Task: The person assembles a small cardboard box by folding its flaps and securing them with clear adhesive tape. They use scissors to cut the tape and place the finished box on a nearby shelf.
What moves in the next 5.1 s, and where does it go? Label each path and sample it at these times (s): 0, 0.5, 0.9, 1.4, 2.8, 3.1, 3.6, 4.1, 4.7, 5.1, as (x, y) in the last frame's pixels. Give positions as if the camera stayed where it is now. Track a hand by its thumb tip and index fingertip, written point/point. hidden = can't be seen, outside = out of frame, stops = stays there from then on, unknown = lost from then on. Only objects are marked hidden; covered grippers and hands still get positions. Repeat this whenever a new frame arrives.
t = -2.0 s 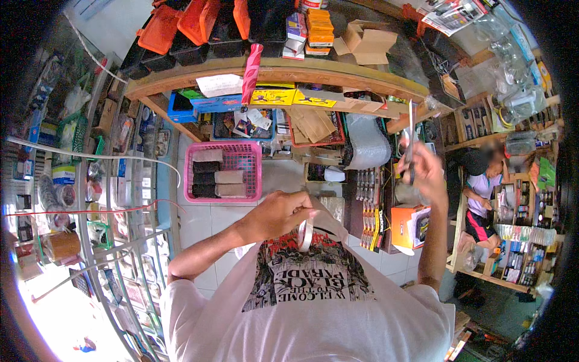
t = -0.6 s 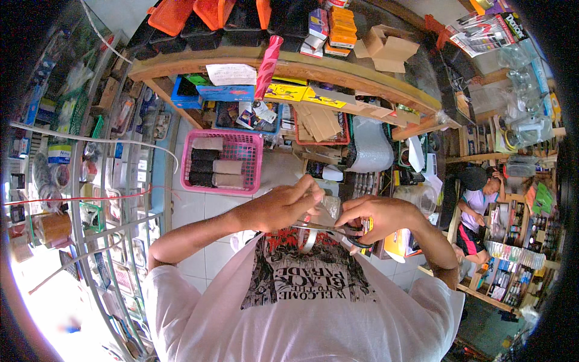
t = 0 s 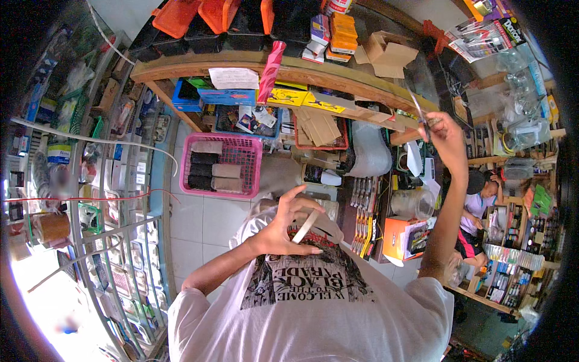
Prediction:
black-handled scissors: (422, 118) (412, 91) stops
roll of clear tape: (306, 226) (295, 233) (286, 242) (294, 218) (280, 240) (287, 238) (289, 219) (293, 212) (296, 201) (300, 188)
left hand: (317, 250)/(305, 185) (325, 243)/(256, 217) (327, 269)/(186, 225) (327, 231)/(290, 244) (324, 242)/(260, 307) (325, 229)/(251, 270) (326, 226)/(240, 174) (325, 219)/(252, 165) (327, 213)/(257, 149) (333, 200)/(264, 132)
right hand: (421, 132)/(425, 118) (410, 97)/(420, 99) (411, 95)/(415, 92) (372, 212)/(397, 176) (330, 272)/(344, 267) (318, 250)/(338, 248) (334, 213)/(341, 183) (322, 215)/(342, 141) (334, 181)/(348, 184) (339, 187)/(352, 157)

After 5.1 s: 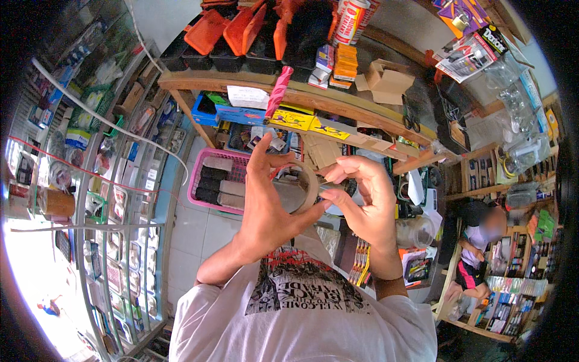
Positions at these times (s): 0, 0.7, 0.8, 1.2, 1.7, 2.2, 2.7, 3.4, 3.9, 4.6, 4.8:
roll of clear tape: (293, 187) (364, 151) (376, 148) (417, 126) (414, 117) (421, 117) stops
small brown cardboard box: (385, 81) (385, 81) (385, 81) (385, 81) (385, 81) (385, 81) (385, 81) (365, 79) (371, 78) (378, 87) (379, 89)
left hand: (324, 205)/(266, 136) (383, 174)/(363, 111) (393, 176)/(379, 116) (409, 164)/(407, 110) (385, 102)/(414, 119) (395, 124)/(421, 133) (428, 158)/(412, 122) (397, 90)/(393, 71) (392, 94)/(393, 77) (391, 101)/(393, 84) (389, 106)/(392, 90)
right hand: (328, 189)/(338, 161) (401, 180)/(427, 155) (391, 183)/(404, 154) (418, 145)/(421, 135) (413, 130)/(415, 120) (438, 142)/(435, 119) (429, 136)/(431, 121) (443, 130)/(444, 124) (415, 80)/(413, 71) (395, 80)/(394, 69) (397, 85)/(395, 74)

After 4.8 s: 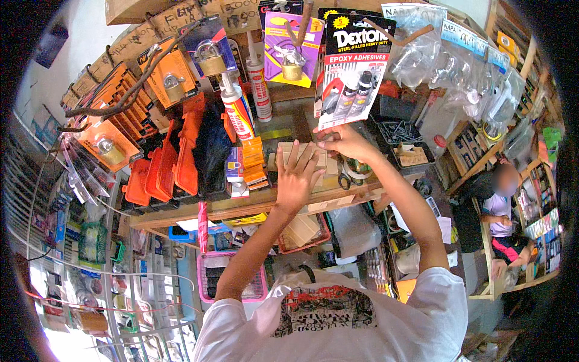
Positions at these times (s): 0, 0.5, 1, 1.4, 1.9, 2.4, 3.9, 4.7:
small brown cardboard box: (307, 157) (302, 158) (302, 158) (302, 158) (301, 158) (300, 158) (335, 176) (351, 225)
left hand: (322, 172)/(317, 155) (320, 175)/(317, 152) (320, 175)/(316, 149) (321, 174)/(315, 149) (320, 175)/(323, 152) (319, 174)/(321, 156) (331, 187)/(323, 163) (353, 247)/(334, 214)
right hand: (320, 145)/(315, 133) (328, 137)/(319, 130) (324, 135)/(315, 127) (320, 136)/(314, 129) (319, 131)/(313, 125) (320, 138)/(315, 131) (363, 188)/(353, 183) (371, 240)/(339, 205)

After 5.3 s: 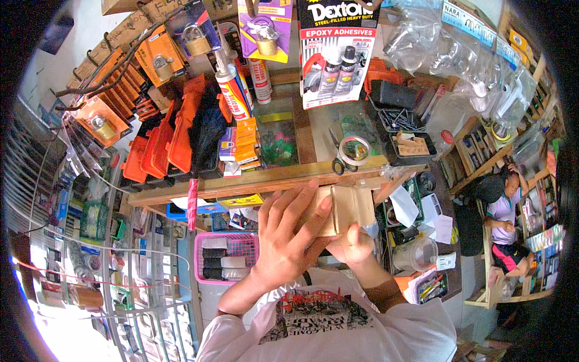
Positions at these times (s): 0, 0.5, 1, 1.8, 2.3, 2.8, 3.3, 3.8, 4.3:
roll of clear tape: (354, 150) (354, 150) (354, 150) (354, 150) (355, 146) (340, 203) (316, 277) (294, 310) (266, 321)
small brown cardboard box: (337, 210) (333, 203) (300, 178) (292, 135) stops
left hand: (331, 235)/(328, 201) (328, 233)/(331, 197) (305, 197)/(281, 157) (309, 164)/(291, 135) (318, 174)/(310, 155) (333, 203)/(330, 190) (310, 268)/(310, 265) (295, 298)/(293, 293) (270, 302)/(266, 298)
right hand: (356, 227)/(327, 190) (358, 210)/(325, 184) (328, 179)/(313, 169) (333, 125)/(329, 112) (362, 160)/(360, 154) (343, 223)/(343, 213) (318, 289)/(319, 283) (346, 182)/(351, 179) (355, 155)/(355, 141)

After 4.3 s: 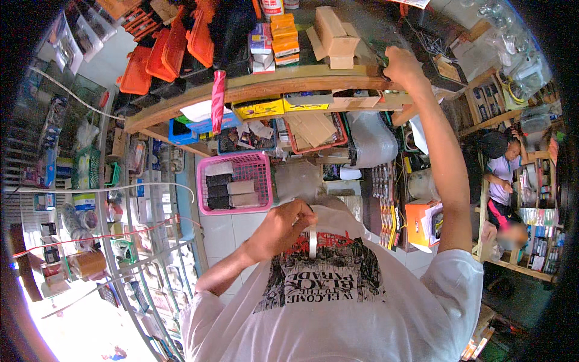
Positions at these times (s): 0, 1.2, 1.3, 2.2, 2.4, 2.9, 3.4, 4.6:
black-handled scissors: (380, 58) (317, 249) (317, 250) (312, 237) (316, 229) (358, 161) (361, 159) (439, 101)
roll of clear tape: (312, 243) (270, 255) (270, 256) (271, 248) (277, 239) (301, 222) (316, 220) (330, 207)
left hand: (312, 219)/(306, 215) (293, 230)/(285, 227) (292, 230)/(284, 228) (298, 223)/(289, 222) (293, 207)/(303, 204) (311, 238)/(305, 176) (319, 239)/(322, 172) (321, 218)/(310, 161)
right hand: (389, 67)/(389, 55) (344, 272)/(329, 244) (343, 272)/(328, 243) (341, 248)/(321, 234) (346, 245)/(328, 226) (332, 186)/(344, 168) (331, 175)/(346, 162) (424, 90)/(436, 99)

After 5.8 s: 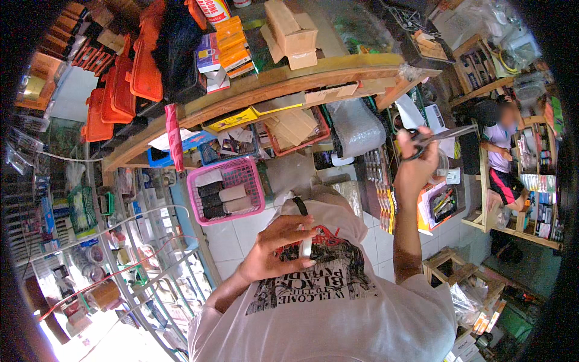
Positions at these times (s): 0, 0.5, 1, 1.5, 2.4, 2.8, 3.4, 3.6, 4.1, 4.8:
black-handled scissors: (431, 138) (368, 163) (356, 53) (354, 53) (356, 57) stops
roll of clear tape: (305, 245) (303, 252) (302, 247) (296, 238) (224, 261) (214, 286) (203, 298) (207, 301) (211, 305) (220, 307)
left hand: (310, 264)/(316, 233) (311, 265)/(314, 237) (309, 264)/(311, 234) (308, 254)/(307, 219) (267, 262)/(190, 281) (252, 281)/(186, 309) (237, 287)/(183, 309) (238, 298)/(196, 315) (239, 299)/(204, 318) (247, 307)/(209, 325)
right hand: (400, 132)/(417, 129) (353, 169)/(372, 151) (354, 72)/(372, 60) (365, 67)/(368, 53) (257, 282)/(257, 289) (243, 299)/(250, 324) (221, 297)/(230, 332) (234, 311)/(233, 335) (233, 314)/(233, 340) (243, 315)/(244, 343)

